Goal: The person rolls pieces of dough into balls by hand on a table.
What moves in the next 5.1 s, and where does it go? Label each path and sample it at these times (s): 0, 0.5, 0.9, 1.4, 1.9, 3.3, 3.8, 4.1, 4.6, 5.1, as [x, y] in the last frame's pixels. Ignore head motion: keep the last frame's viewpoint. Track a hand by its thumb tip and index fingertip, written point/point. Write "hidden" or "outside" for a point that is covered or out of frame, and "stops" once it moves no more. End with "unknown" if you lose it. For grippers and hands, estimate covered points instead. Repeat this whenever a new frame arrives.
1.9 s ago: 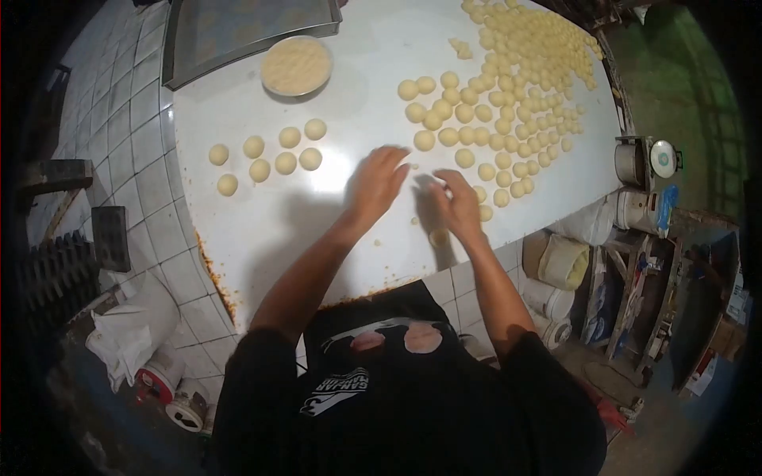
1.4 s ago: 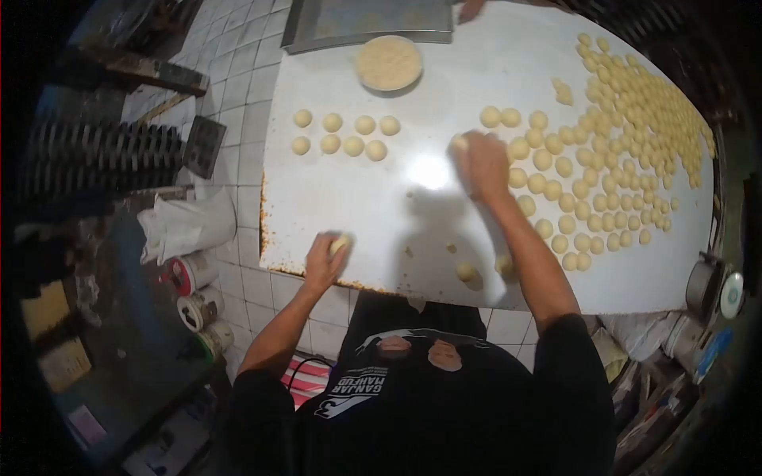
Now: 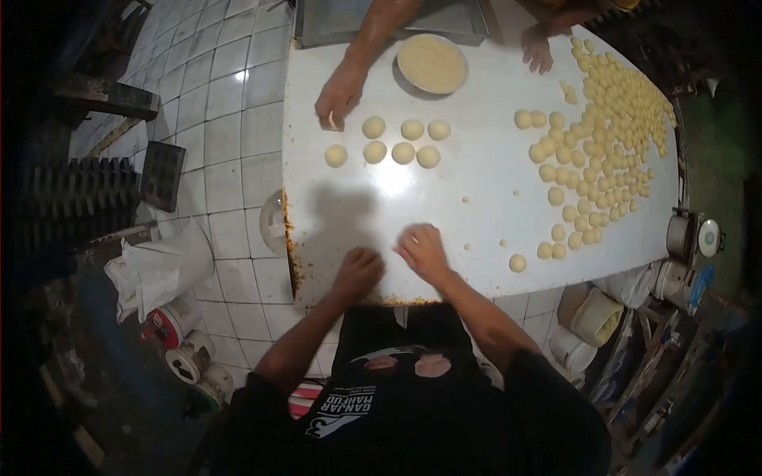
pale yellow dough ball: hidden hidden hidden [369, 227] hidden [479, 121] stops
pale yellow dough ball: hidden hidden hidden [452, 194] hidden [472, 152] stops
pale yellow dough ball: [537, 152] [537, 152] [537, 152] [537, 152] [541, 145] hidden hidden hidden hidden [514, 148]
pale yellow dough ball: hidden hidden hidden hidden [548, 153] hidden hidden hidden hidden [491, 196]
left hand: [380, 261]/[378, 256] [382, 233]/[378, 226] [386, 242]/[383, 237] [387, 233]/[384, 217] [515, 125]/[518, 109] [441, 231]/[436, 232] [426, 219]/[422, 223] [421, 217]/[417, 219] [417, 230]/[415, 228] [489, 206]/[491, 195]
right hand: [394, 241]/[404, 232] [401, 222]/[411, 214] [412, 240]/[417, 232] [455, 206]/[462, 180] [554, 154]/[552, 145] [490, 200]/[500, 194] [511, 192]/[513, 189] [486, 192]/[493, 187] [506, 201]/[512, 193] [511, 163]/[516, 142]

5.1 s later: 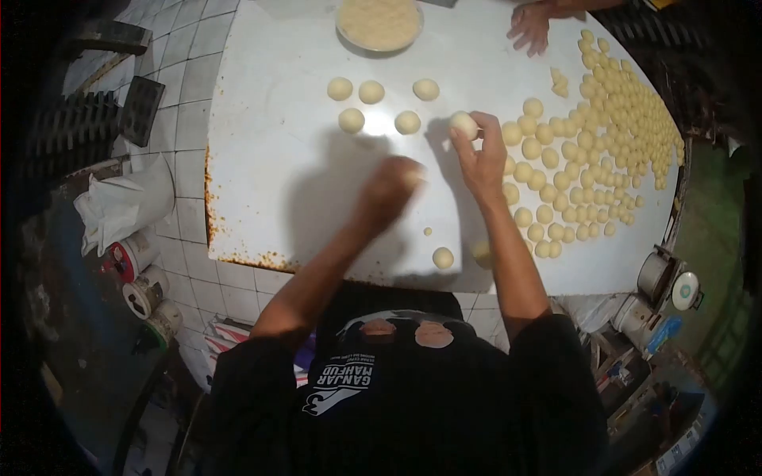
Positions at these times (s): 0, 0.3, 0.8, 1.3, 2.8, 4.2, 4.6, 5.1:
pale yellow dough ball: [463, 126] [440, 121] stops
pale yellow dough ball: [413, 177] [436, 196] [452, 179] [468, 162] [454, 93] stops
left hand: [405, 188]/[408, 176] [392, 213]/[389, 190] [378, 216]/[382, 210] [378, 204]/[379, 198] [368, 204]/[363, 197] [381, 190]/[379, 188] [396, 176]/[391, 174] [371, 207]/[336, 171]
right hand: [447, 142]/[460, 119] [423, 198]/[433, 181] [426, 176]/[439, 168] [466, 163]/[470, 153] [426, 176]/[442, 171] [452, 174]/[462, 172] [448, 165]/[454, 161] [498, 163]/[475, 145]

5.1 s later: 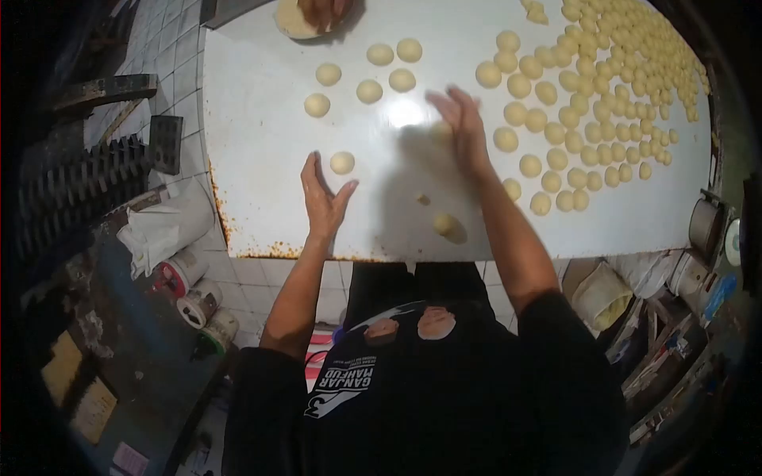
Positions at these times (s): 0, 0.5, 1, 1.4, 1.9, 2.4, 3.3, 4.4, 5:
pale yellow dough ball: [342, 162] [346, 162] [413, 3] [428, 24] stops
pale yellow dough ball: [442, 132] [436, 155] [443, 74] stops
pale yellow dough ball: hidden hidden hidden [503, 42] hidden hidden hidden [334, 78] [334, 78]
pale yellow dough ball: hidden hidden hidden [487, 79] hidden hidden hidden [376, 194] hidden
left hand: [354, 182]/[311, 154] [353, 185]/[322, 152] [411, 16]/outside [501, 81]/[498, 61] [327, 179]/[321, 177] [336, 203]/[330, 201] [334, 179]/[330, 177] [329, 221]/[310, 184] [307, 255]/[293, 236]
right hand: [471, 106]/[448, 95] [433, 155]/[445, 135] [447, 79]/[459, 63] [522, 39]/[519, 30] [391, 164]/[400, 157] [344, 180]/[356, 171] [350, 165]/[359, 158] [350, 194]/[351, 180] [356, 176]/[364, 167]

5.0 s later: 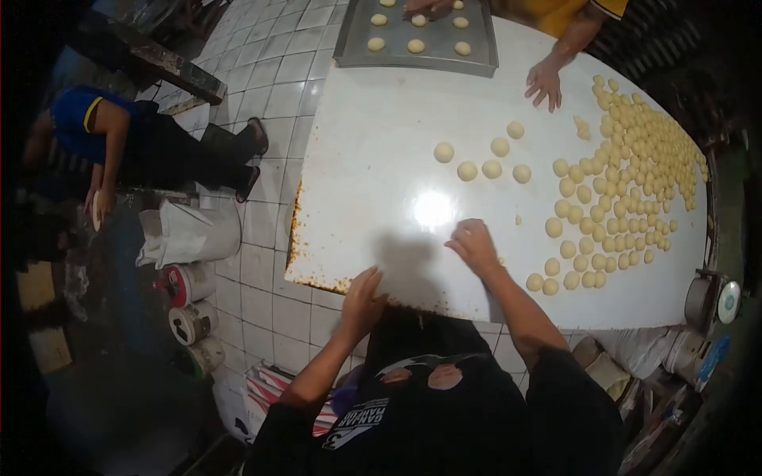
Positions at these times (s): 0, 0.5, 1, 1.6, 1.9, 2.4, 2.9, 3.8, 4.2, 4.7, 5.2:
pale yellow dough ball: hidden hidden [460, 247] [414, 169] stops
pale yellow dough ball: hidden hidden hidden [566, 198] [571, 205] hidden hidden hidden hidden [455, 207] [440, 186]
pale yellow dough ball: hidden hidden hidden [558, 217] [563, 224] hidden hidden hidden hidden [395, 229] hidden
left hand: [386, 292]/[384, 270] [380, 314]/[375, 292] [390, 296]/[388, 274] [447, 230]/[451, 216] [550, 238]/[557, 230] [421, 241]/[416, 241] [386, 257]/[384, 255] [409, 242]/[406, 238] [399, 242]/[397, 239] [402, 243]/[403, 229] [388, 261]/[386, 237]
right hand: [444, 235]/[452, 229] [440, 217]/[444, 212] [460, 257]/[469, 234] [476, 207]/[478, 200] [574, 214]/[575, 207] [428, 226]/[436, 212] [452, 247]/[457, 242] [423, 236]/[432, 231] [438, 248]/[445, 244] [448, 216]/[456, 197] [416, 243]/[426, 233]

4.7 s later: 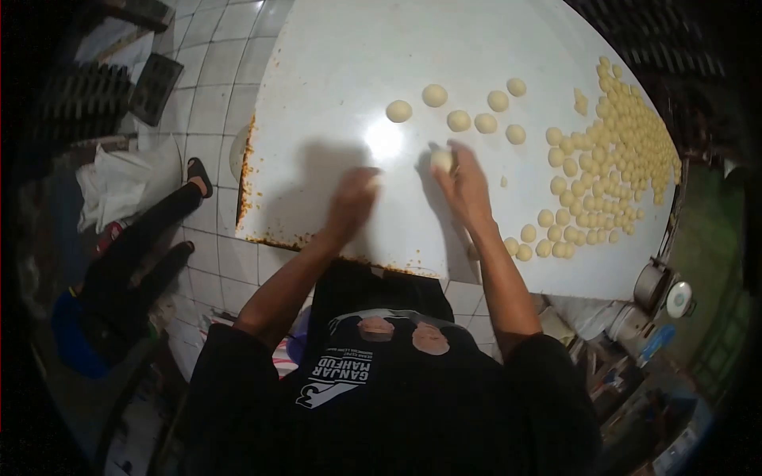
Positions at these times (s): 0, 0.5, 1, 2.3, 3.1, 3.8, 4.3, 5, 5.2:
pale yellow dough ball: [442, 161] [427, 134] stops
pale yellow dough ball: [374, 183] hidden hidden [425, 201] [369, 143] stops
left hand: [379, 200]/[383, 183] [361, 219]/[361, 192] [347, 262]/[345, 243] [361, 285]/[362, 266] [338, 203]/[334, 180] [495, 194]/[503, 176] [482, 91]/[479, 66] [431, 48]/[426, 46] [436, 35]/[432, 21]
right hand: [437, 173]/[448, 152] [392, 197]/[406, 187] [430, 191]/[442, 188] [429, 189]/[422, 169] [370, 177]/[378, 152] [530, 240]/[536, 228] [550, 227]/[552, 215] [529, 236]/[531, 224] [531, 238]/[536, 225]

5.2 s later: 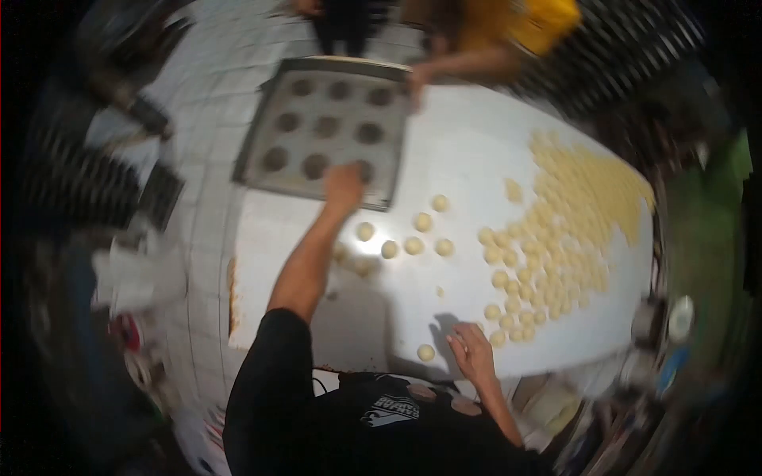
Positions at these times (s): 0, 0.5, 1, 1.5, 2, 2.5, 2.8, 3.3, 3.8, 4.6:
pale yellow dough ball: hidden [497, 255] hidden hidden hidden hidden hidden hidden hidden [341, 256]
pale yellow dough ball: hidden hidden hidden hidden hidden [482, 286] [478, 282] [471, 276] [465, 271] hidden
metal baking tray with dark round marks: [325, 131] [377, 140] hidden hidden hidden hidden hidden hidden hidden hidden
left hand: [357, 180]/[354, 166] [496, 239]/[501, 228] [359, 332]/[356, 325] [334, 328]/[330, 324] [330, 338]/[331, 332] [407, 345]/[409, 341] [389, 308]/[385, 302] [391, 316]/[387, 315] [381, 313]/[380, 305] [341, 266]/[335, 248]
right hand: [452, 340]/[456, 328] [515, 309]/[515, 303] [448, 303]/[450, 300] [369, 307]/[376, 299] [365, 308]/[373, 301] [483, 276]/[484, 277] [458, 265]/[465, 263] [455, 272]/[463, 273] [467, 267]/[463, 263] [371, 331]/[374, 317]

